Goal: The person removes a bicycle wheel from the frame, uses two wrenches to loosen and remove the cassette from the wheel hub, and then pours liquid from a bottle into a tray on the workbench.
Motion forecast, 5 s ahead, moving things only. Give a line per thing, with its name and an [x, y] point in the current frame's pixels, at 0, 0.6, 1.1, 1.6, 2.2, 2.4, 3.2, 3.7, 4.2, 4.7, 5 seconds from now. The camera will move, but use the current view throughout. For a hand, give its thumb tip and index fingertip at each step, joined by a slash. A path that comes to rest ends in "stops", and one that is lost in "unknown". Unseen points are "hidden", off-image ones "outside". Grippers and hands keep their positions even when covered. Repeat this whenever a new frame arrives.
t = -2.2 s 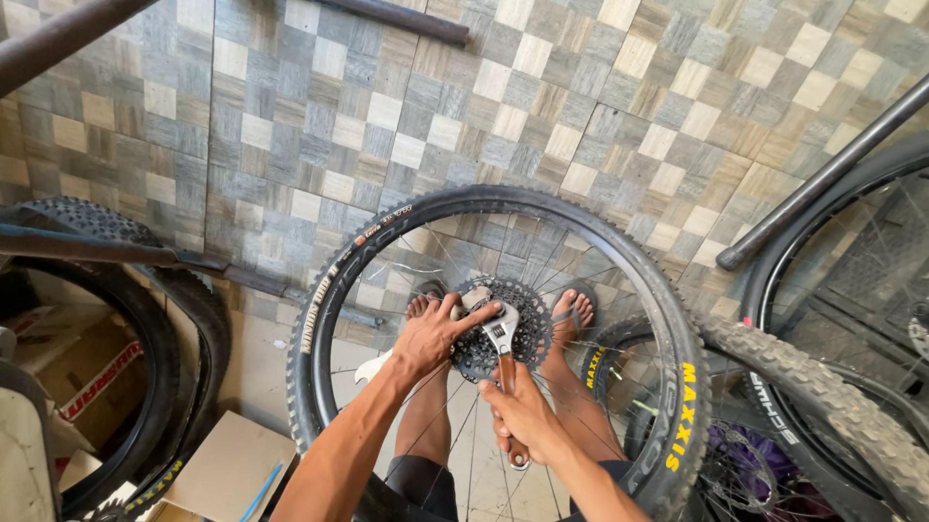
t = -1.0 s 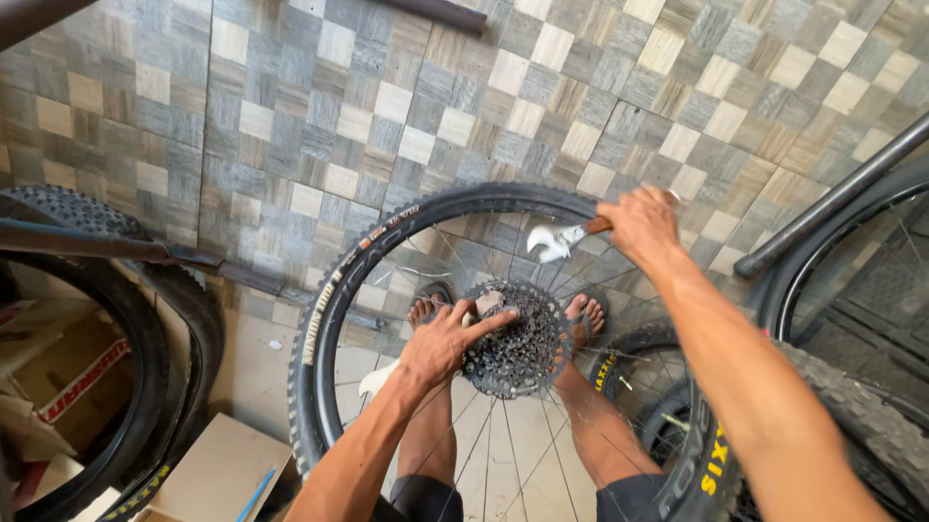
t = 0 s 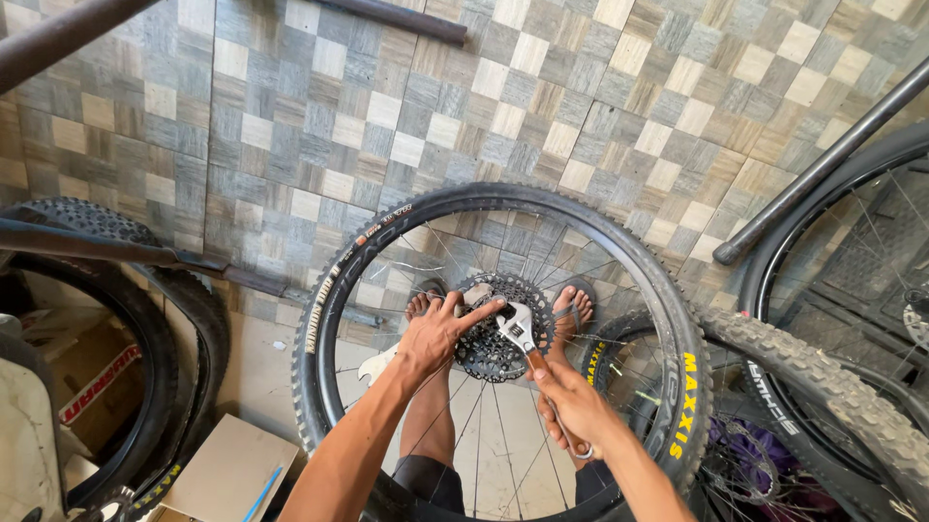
adjustable wrench with brown handle: [543, 374] [544, 379] [532, 373] [550, 361] [537, 365] [531, 361] [567, 325] [514, 251] [514, 251] stops
right hand: [538, 370]/[526, 378] [512, 325]/[510, 349] [502, 317]/[503, 341] [502, 326]/[517, 342] [503, 313]/[508, 335] [500, 311]/[507, 336] [590, 337]/[582, 322] [516, 226]/[508, 224] [511, 237]/[501, 236] [515, 284]/[504, 268] [518, 281]/[509, 273]

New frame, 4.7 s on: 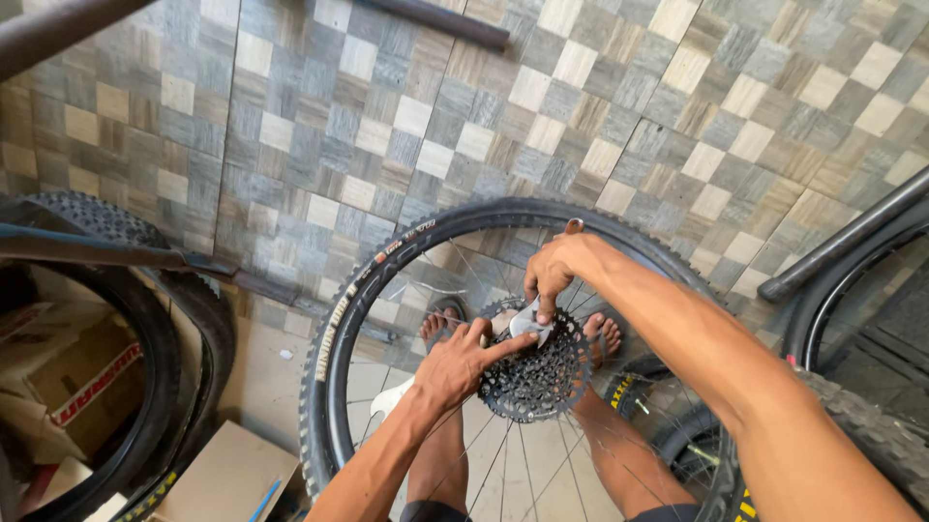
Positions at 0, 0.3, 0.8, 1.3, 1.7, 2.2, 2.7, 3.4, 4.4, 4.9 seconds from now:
adjustable wrench with brown handle: [549, 283] [553, 280] [559, 267] [581, 278] [585, 278] [569, 270] [595, 321] [576, 408] [563, 400] [548, 404]
left hand: [480, 356]/[534, 333] [483, 355]/[538, 333] [483, 357]/[539, 332] [479, 362]/[535, 334] [479, 359]/[537, 334] [482, 351]/[537, 327] [474, 358]/[519, 310] [474, 357]/[525, 321] stops
right hand: [547, 323]/[535, 301] [550, 320]/[540, 308] [551, 322]/[541, 304] [548, 329]/[549, 320] [551, 323]/[559, 308] [545, 328]/[551, 305] [555, 336]/[557, 339] [544, 386]/[543, 335] [549, 407]/[556, 363] [546, 437]/[561, 383]

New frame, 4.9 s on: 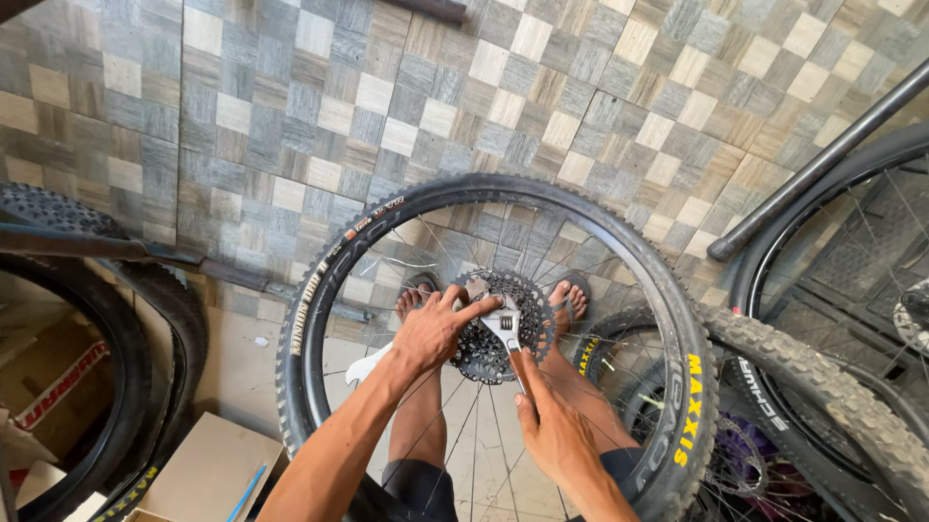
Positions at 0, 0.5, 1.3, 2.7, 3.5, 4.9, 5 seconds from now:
adjustable wrench with brown handle: [521, 371] [536, 366] [533, 345] [569, 293] hidden [429, 287] [431, 290]
flat silver chain whip wrench: [415, 335] [420, 341] [421, 342] [421, 337] hidden [383, 386] [384, 391]
left hand: [449, 334]/[500, 298] [454, 331]/[497, 301] [416, 370]/[384, 376] [390, 368]/[378, 344] [447, 356]/[460, 302] [448, 380]/[478, 343] [436, 380]/[466, 343]
right hand: [521, 401]/[532, 351] [537, 390]/[541, 337] [550, 380]/[548, 340] [613, 278]/[613, 276] [546, 199]/[544, 204] [392, 289]/[402, 278] [391, 286]/[404, 272]

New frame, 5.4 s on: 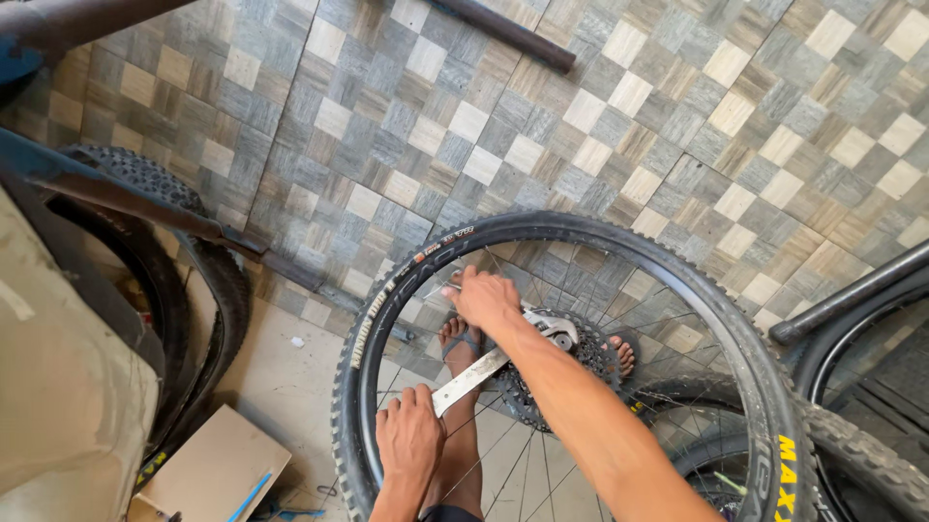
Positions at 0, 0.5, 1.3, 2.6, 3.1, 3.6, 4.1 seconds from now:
adjustable wrench with brown handle: [509, 312] [499, 364] [567, 424] [606, 342] [525, 292] [500, 301] [503, 387]
flat silver chain whip wrench: [459, 386] [465, 362] [479, 377] [461, 372] [460, 374] [456, 381] [466, 376]
left hand: [426, 404]/[422, 404] [435, 399]/[416, 397] [476, 387]/[493, 338] [507, 369]/[556, 345] [510, 366]/[558, 343] [491, 378]/[505, 340] [439, 401]/[405, 359]
right hand: [443, 292]/[468, 278] [414, 412]/[448, 392] [553, 509]/[558, 495] [636, 346]/[621, 343] [507, 266]/[490, 266] [476, 272]/[485, 238] [441, 428]/[446, 411]

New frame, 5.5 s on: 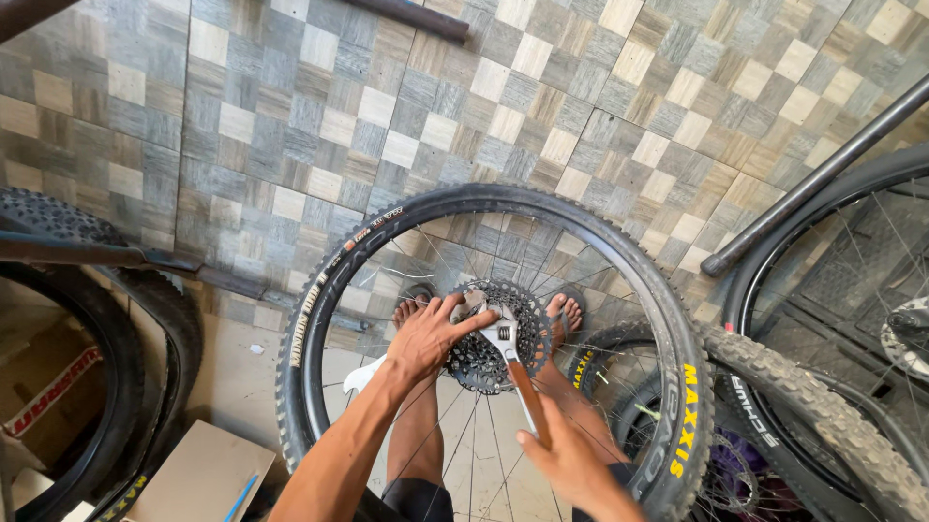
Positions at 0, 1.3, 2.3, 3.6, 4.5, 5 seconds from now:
adjustable wrench with brown handle: [521, 377] [443, 291] [558, 358] [533, 389] [555, 345] [495, 241]
right hand: [520, 437]/[530, 394] [438, 302]/[442, 283] [556, 335]/[528, 335] [509, 337]/[500, 344] [553, 361]/[548, 345] [493, 238]/[486, 242]

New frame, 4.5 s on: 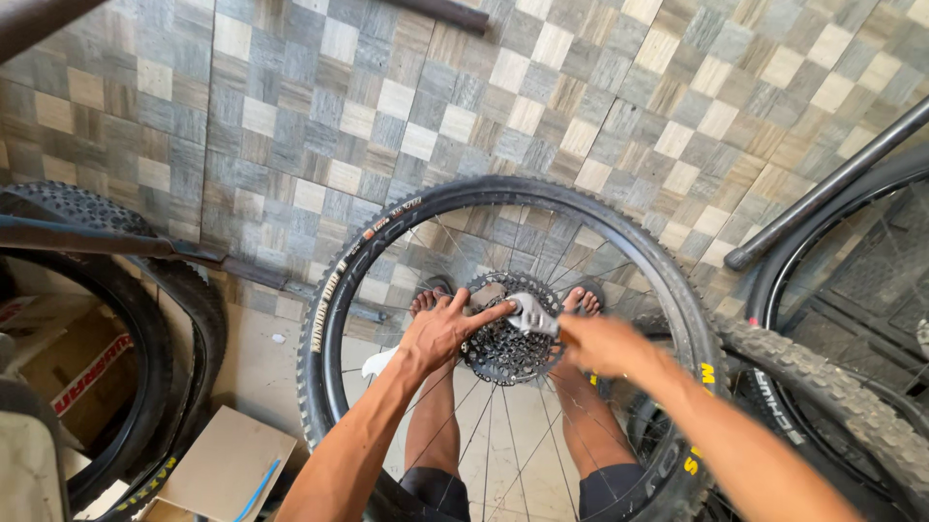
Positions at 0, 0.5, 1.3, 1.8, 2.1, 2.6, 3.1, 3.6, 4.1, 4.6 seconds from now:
adjustable wrench with brown handle: [575, 338] [515, 232] [527, 388] [547, 359] [541, 256] [543, 170] [519, 405] [470, 375] [497, 250] [578, 196]
right hand: [573, 354]/[568, 338] [513, 229]/[506, 233] [521, 362]/[507, 378] [519, 368]/[527, 363] [541, 262]/[541, 254] [539, 174]/[540, 180] [512, 382]/[503, 390] [471, 352]/[464, 362] [499, 243]/[497, 245] [566, 214]/[567, 211]

